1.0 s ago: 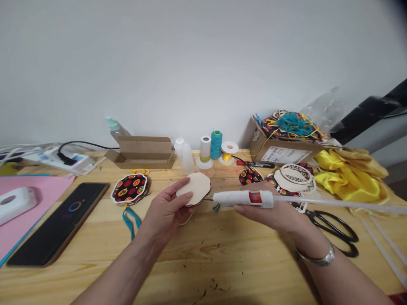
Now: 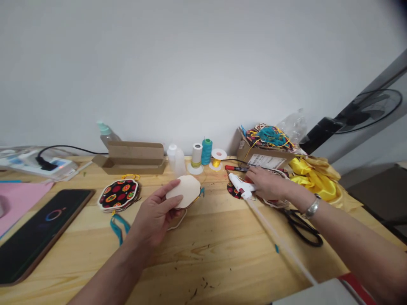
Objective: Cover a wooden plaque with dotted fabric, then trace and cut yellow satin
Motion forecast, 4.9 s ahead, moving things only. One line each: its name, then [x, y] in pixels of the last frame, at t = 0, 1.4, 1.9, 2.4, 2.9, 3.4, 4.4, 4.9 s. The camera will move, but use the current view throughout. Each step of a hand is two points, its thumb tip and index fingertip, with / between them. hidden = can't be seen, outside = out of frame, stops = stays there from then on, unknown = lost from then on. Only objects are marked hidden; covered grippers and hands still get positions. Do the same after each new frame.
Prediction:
wooden plaque with teal tassel: [185, 191] [185, 192] [183, 190] [185, 191] [187, 192] [193, 198] [201, 204] [199, 200]
left hand: [185, 197]/[180, 181] [185, 196]/[180, 181] [184, 194]/[178, 181] [186, 194]/[179, 181] [188, 196]/[181, 182] [194, 202]/[191, 186] [200, 204]/[201, 197] [198, 201]/[198, 198]
right hand: [256, 188]/[247, 183] [252, 188]/[249, 179] [201, 202]/[200, 210] [200, 211]/[204, 221] [202, 215]/[207, 225] [202, 198]/[204, 181] [203, 210]/[200, 195] [205, 213]/[200, 185]

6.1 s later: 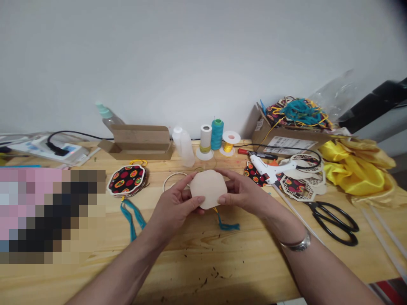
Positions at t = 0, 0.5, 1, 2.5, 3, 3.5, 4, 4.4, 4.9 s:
wooden plaque with teal tassel: [209, 189] [217, 202] [207, 192] [215, 206] stops
left hand: [208, 196]/[198, 173] [214, 208]/[209, 183] [194, 195]/[197, 194] [209, 209]/[209, 195] [214, 217]/[218, 207] [214, 219]/[217, 212] [215, 219]/[217, 212] [215, 219]/[216, 209] [211, 213]/[215, 216]
right hand: [216, 199]/[211, 169] [218, 184]/[224, 191] [219, 195]/[216, 195] [218, 191]/[220, 193] [219, 190]/[220, 190] [219, 168]/[217, 168] [226, 245]/[225, 249] outside [224, 225]/[220, 196]

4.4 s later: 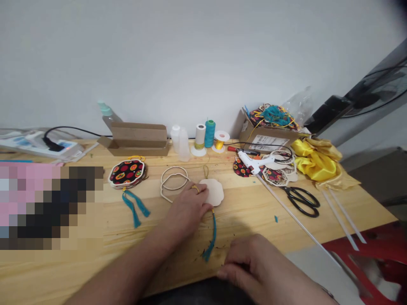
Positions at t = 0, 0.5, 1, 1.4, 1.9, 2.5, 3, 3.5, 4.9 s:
white hot glue gun: [252, 163] [252, 163] [252, 163] [252, 163] [252, 163] [252, 163] [252, 163] [247, 159] [259, 139]
thin scalloped wooden frame: [174, 188] [174, 188] [174, 188] [174, 188] [174, 188] [174, 186] [163, 167] [173, 175] [181, 184]
left hand: [210, 203]/[210, 196] [206, 198]/[209, 201] [196, 200]/[211, 194] [194, 198]/[208, 192] [162, 175]/[160, 190] [184, 195]/[170, 165] [177, 176]/[148, 147] [181, 180]/[177, 163] [192, 191]/[181, 168]
right hand: [222, 263]/[234, 282] [217, 207]/[213, 184] [216, 205]/[210, 183] [216, 210]/[210, 181] [230, 189]/[234, 206] [232, 199]/[233, 213] [236, 188]/[232, 193] [258, 162]/[245, 155] [259, 155]/[254, 147]

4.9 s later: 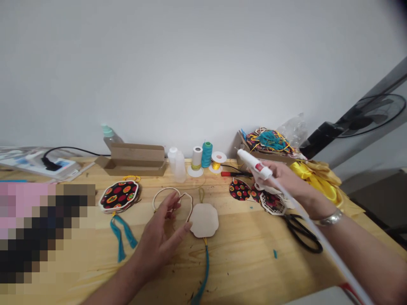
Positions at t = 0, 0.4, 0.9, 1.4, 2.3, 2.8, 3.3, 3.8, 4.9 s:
white hot glue gun: [256, 165] [257, 166] [235, 197] [230, 203] [227, 206] [230, 205] [235, 209] [242, 196] [244, 192]
thin scalloped wooden frame: [174, 211] [163, 206] stops
left hand: [186, 220]/[176, 193] [175, 212]/[163, 189] [197, 234]/[200, 211] [199, 232]/[201, 225] [200, 231]/[202, 226] [197, 230]/[200, 222] [198, 229]/[200, 223] [197, 230]/[199, 223] [181, 228]/[192, 224]
right hand: [256, 183]/[251, 173] [254, 175]/[249, 173] [225, 205]/[225, 201] [219, 211]/[234, 216] [216, 214]/[233, 218] [220, 217]/[232, 214] [227, 223]/[238, 217] [248, 191]/[243, 192] [174, 174]/[186, 170]

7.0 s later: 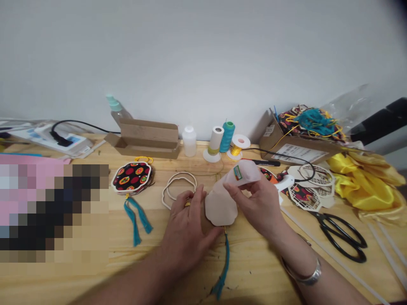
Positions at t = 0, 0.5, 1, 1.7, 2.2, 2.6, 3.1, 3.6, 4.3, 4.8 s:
translucent glue bottle with nozzle: [237, 177] [234, 179] [235, 179] [239, 177] [236, 178] [238, 178] [251, 179] [254, 184] [251, 189] [237, 184]
left hand: [217, 225]/[204, 186] [217, 224]/[205, 186] [216, 222]/[205, 185] [217, 222]/[205, 186] [216, 221]/[214, 209] [216, 221]/[215, 209] [216, 220]/[214, 209] [216, 221]/[213, 209] [217, 221]/[214, 208] [215, 221]/[217, 220]
right hand: [227, 184]/[232, 178] [224, 184]/[230, 177] [226, 184]/[232, 180] [229, 184]/[234, 178] [226, 185]/[232, 179] [228, 183]/[234, 179] [242, 183]/[245, 174] [244, 189]/[246, 181] [243, 194]/[245, 190] [227, 190]/[235, 185]

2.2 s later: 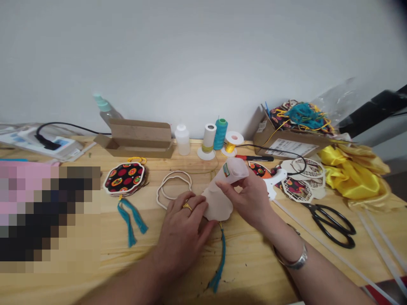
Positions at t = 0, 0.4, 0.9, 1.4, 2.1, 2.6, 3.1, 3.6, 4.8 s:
translucent glue bottle with nozzle: [229, 175] [231, 174] [244, 174] [246, 179] [244, 185] [231, 181] [230, 178] [225, 187] [228, 191]
left hand: [211, 217]/[209, 206] [211, 217]/[210, 206] [211, 217]/[209, 206] [211, 218]/[208, 206] [212, 217]/[209, 205] [210, 218]/[212, 217] [211, 217]/[212, 218] [209, 216]/[211, 220] [208, 223]/[198, 183]
right hand: [219, 181]/[225, 175] [222, 180]/[228, 175] [235, 179]/[238, 170] [237, 185]/[239, 177] [236, 189]/[238, 186] [220, 186]/[228, 182] [221, 184]/[229, 179] [215, 193]/[222, 186] [218, 199]/[225, 194]

